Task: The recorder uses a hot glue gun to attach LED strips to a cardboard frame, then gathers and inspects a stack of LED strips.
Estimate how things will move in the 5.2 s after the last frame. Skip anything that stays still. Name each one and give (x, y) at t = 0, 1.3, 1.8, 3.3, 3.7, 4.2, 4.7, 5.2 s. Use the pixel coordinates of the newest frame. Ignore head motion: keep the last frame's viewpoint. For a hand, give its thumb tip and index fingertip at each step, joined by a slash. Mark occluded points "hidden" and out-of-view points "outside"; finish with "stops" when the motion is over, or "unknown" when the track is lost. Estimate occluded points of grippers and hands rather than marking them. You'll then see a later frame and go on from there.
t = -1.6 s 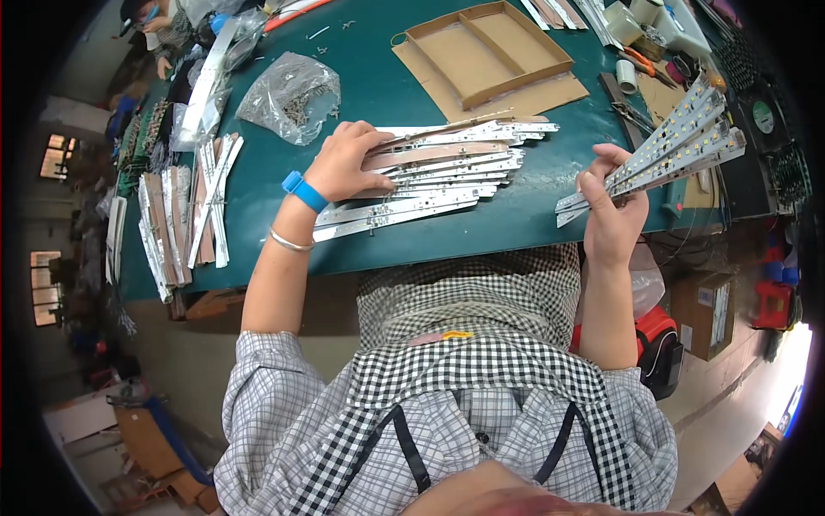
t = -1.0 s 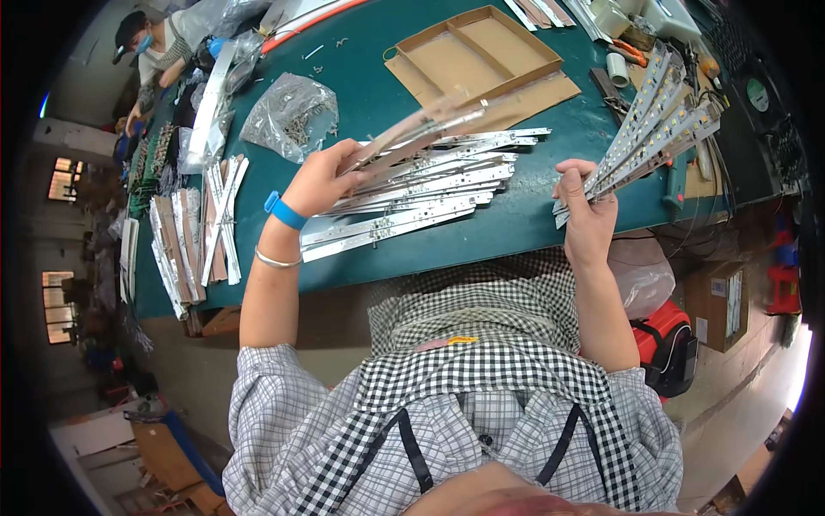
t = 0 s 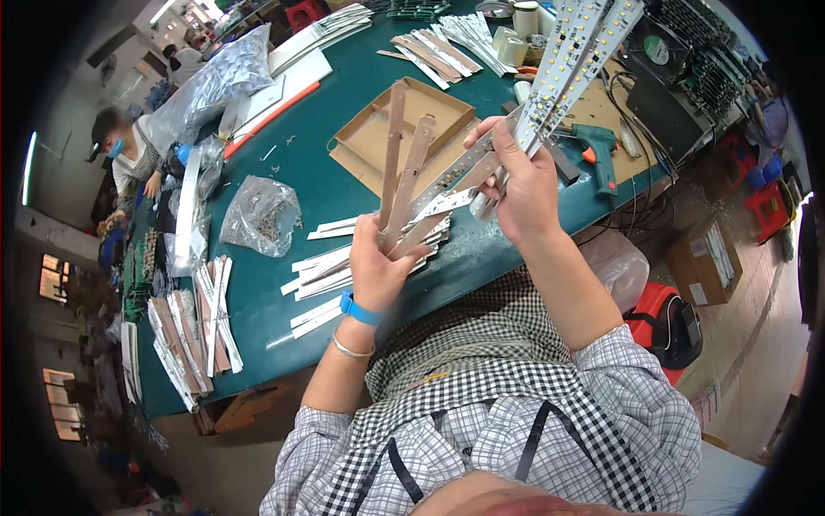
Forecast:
large bundle of LED strips: (563, 77) (497, 66) (502, 153) (507, 134) (536, 144) (538, 143) (543, 140) (563, 131)
small bunch of LED strips: (419, 181) (480, 150) (421, 166) hidden hidden hidden hidden hidden
small bunch of LED strips: hidden hidden hidden hidden (403, 213) (392, 213) (384, 195) (383, 123)
left hand: (424, 249)/(392, 219) (487, 188)/(475, 168) (490, 195)/(464, 161) (547, 187)/(473, 99) (360, 216)/(364, 193) (339, 232)/(338, 225) (345, 245)/(334, 238) (357, 216)/(362, 219)
right hand: (503, 123)/(484, 132) (487, 145)/(484, 124) (467, 248)/(481, 168) (462, 206)/(466, 176) (477, 204)/(488, 201) (485, 201)/(490, 201) (486, 202)/(491, 201) (479, 198)/(480, 183)

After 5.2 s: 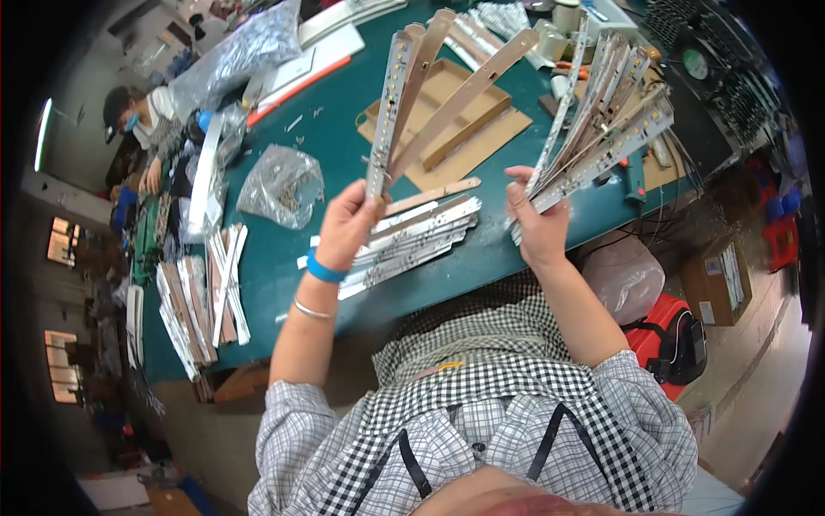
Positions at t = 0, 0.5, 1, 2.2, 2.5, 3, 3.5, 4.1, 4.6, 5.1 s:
large bundle of LED strips: (596, 129) (608, 125) (584, 139) (568, 156) (567, 157) (593, 159) (634, 167) (630, 173) (629, 163) (620, 160)
small bunch of LED strips: (412, 103) (516, 128) (499, 143) hidden hidden hidden hidden hidden hidden hidden
single LED strip: hidden hidden hidden hidden (515, 142) (515, 142) (515, 142) (522, 129) (512, 135) (454, 80)
left hand: (379, 196)/(383, 199) (506, 214)/(512, 206) (512, 243)/(492, 201) (343, 287)/(345, 271) (334, 305)/(325, 296) (340, 277)/(337, 255) (527, 183)/(505, 165) (512, 170)/(488, 175) (491, 154)/(485, 160) (483, 176)/(479, 156)
right hand: (506, 188)/(508, 172) (522, 186)/(526, 154) (498, 212)/(498, 194) (505, 209)/(519, 194) (513, 194)/(520, 193) (534, 198)/(535, 193) (566, 208)/(565, 199) (554, 199)/(554, 184) (562, 196)/(549, 182) (553, 185)/(545, 163)

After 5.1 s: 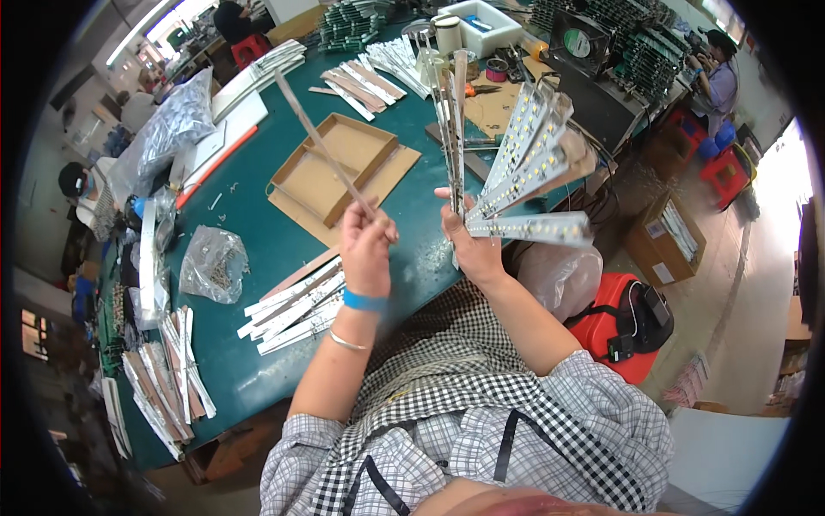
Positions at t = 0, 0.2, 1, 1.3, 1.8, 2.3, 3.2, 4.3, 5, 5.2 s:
large bundle of LED strips: (509, 168) (473, 181) (446, 185) (449, 185) (454, 191) (445, 196) (429, 215) (446, 188) (495, 208) (499, 206)
single LED strip: (322, 144) (321, 250) (190, 267) (235, 149) (353, 118) (341, 150) (240, 253) (279, 157) (436, 183) (438, 203)
left hand: (382, 219)/(375, 201) (382, 232)/(386, 229) (243, 293)/(256, 290) (370, 206)/(352, 185) (452, 200)/(418, 188) (447, 187)/(417, 183) (418, 210)/(387, 208) (316, 228)/(369, 197) (421, 240)/(407, 214) (423, 247)/(404, 223)
right hand: (445, 211)/(438, 192) (432, 217)/(431, 195) (427, 228)/(427, 204) (429, 228)/(428, 206) (422, 229)/(423, 200) (427, 230)/(422, 213) (426, 237)/(422, 215) (425, 221)/(424, 214) (427, 243)/(432, 216) (423, 254)/(424, 228)

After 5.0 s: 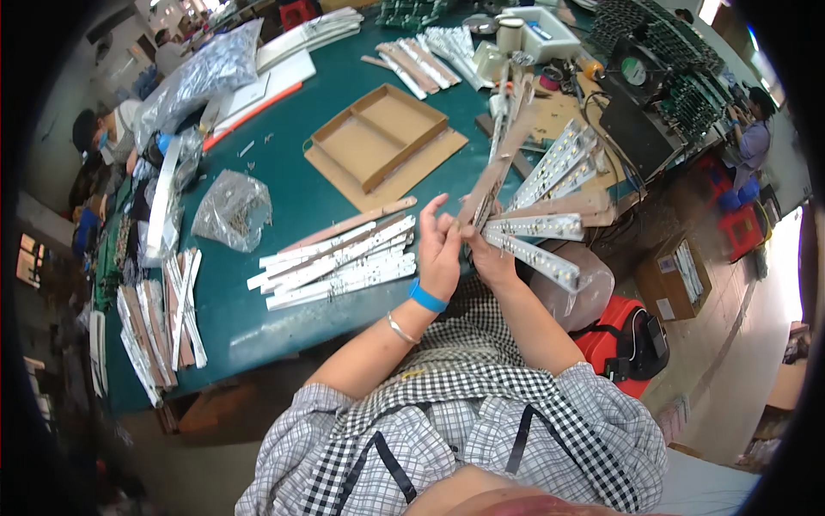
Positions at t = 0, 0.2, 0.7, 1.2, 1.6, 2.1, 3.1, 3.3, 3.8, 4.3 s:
large bundle of LED strips: (535, 206) (540, 205) (542, 189) (549, 193) (546, 196) (550, 191) (551, 187) (541, 181) (548, 190) (545, 195)
single LED strip: (496, 168) (510, 182) (512, 163) (519, 165) (518, 168) (511, 182) (508, 184) (511, 168) stops
small bunch of LED strips: (342, 236) (342, 236) (342, 236) (345, 237) (328, 193) (205, 172) (237, 198) (221, 189) (273, 214) (284, 210)
left hand: (458, 222)/(448, 195) (457, 231)/(442, 203) (313, 259)/(300, 216) (299, 273)/(295, 253) (285, 252)/(284, 242) (261, 216)/(257, 214) (272, 238)/(276, 242) (252, 234)/(256, 235) (276, 244)/(272, 235) (282, 246)/(276, 242)
right hand: (465, 227)/(471, 202) (459, 236)/(462, 212) (461, 211)/(471, 211) (470, 210)/(479, 207) (468, 209)/(478, 207) (475, 208)/(483, 205) (477, 205)/(484, 205) (477, 202)/(484, 203) (467, 216)/(474, 216) (462, 222)/(471, 221)

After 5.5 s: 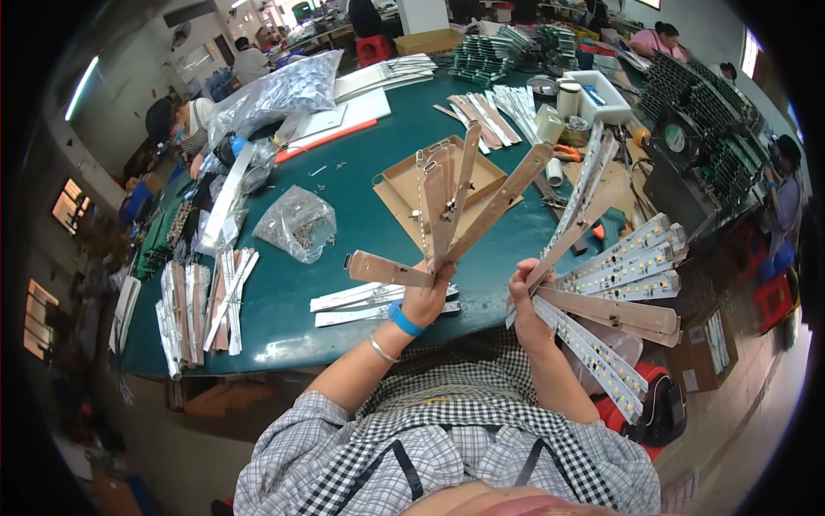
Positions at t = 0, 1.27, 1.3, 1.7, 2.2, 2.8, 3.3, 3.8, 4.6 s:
large bundle of LED strips: (599, 277) (560, 219) (560, 218) (557, 220) (563, 224) (569, 221) stops
small bunch of LED strips: (361, 298) (387, 287) (389, 289) (381, 278) (382, 281) (384, 271) (394, 266) (386, 238) (461, 247)
left hand: (452, 268)/(452, 260) (348, 301)/(344, 287) (346, 304)/(340, 292) (342, 294)/(337, 289) (343, 309)/(338, 297) (339, 300)/(329, 291) (330, 284)/(328, 278) (344, 278)/(349, 271) (504, 293)/(488, 289)
right hand: (510, 280)/(521, 275) (503, 252)/(523, 228) (504, 252)/(523, 228) (497, 261)/(517, 239) (500, 260)/(519, 240) (497, 263)/(512, 245) (498, 261)/(510, 247) (500, 261)/(518, 240) (508, 276)/(530, 234)

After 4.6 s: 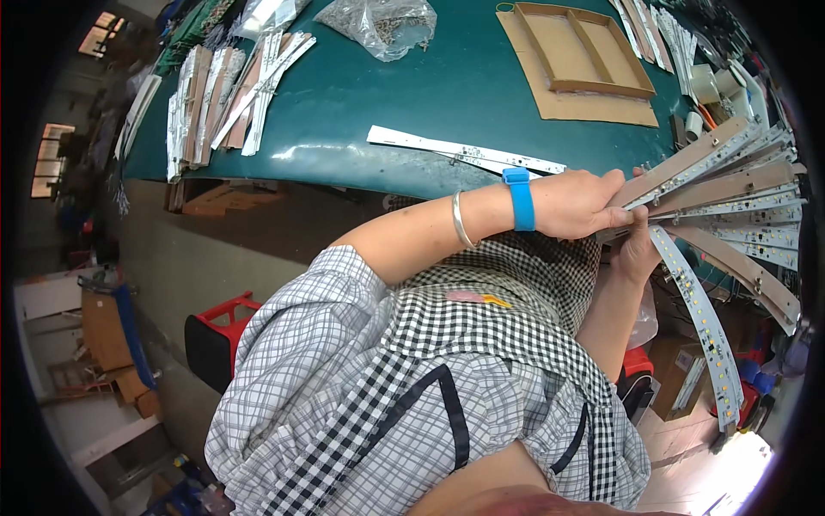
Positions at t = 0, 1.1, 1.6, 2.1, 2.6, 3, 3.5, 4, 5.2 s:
large bundle of LED strips: (722, 206) (701, 177) (691, 154) (606, 86) (590, 81) (572, 68) (470, 48) (485, 67) (476, 66)
few LED strips: (464, 152) (472, 162) (484, 102) (503, 41) (498, 57) hidden hidden hidden hidden
left hand: (626, 218)/(606, 199) (415, 158)/(417, 138) (422, 132)/(418, 119) (507, 136)/(512, 117) (518, 177)/(534, 131) (527, 145)/(525, 82) (478, 107)/(475, 60) (476, 118)/(473, 64) (445, 94)/(424, 59)
right hand: (636, 202)/(667, 175) (620, 172)/(644, 154) (613, 168)/(632, 151) (534, 130)/(554, 113) (514, 145)/(554, 107) (533, 81)/(526, 86) (480, 45)/(448, 68) (503, 76)/(501, 88) (616, 392)/(629, 400)

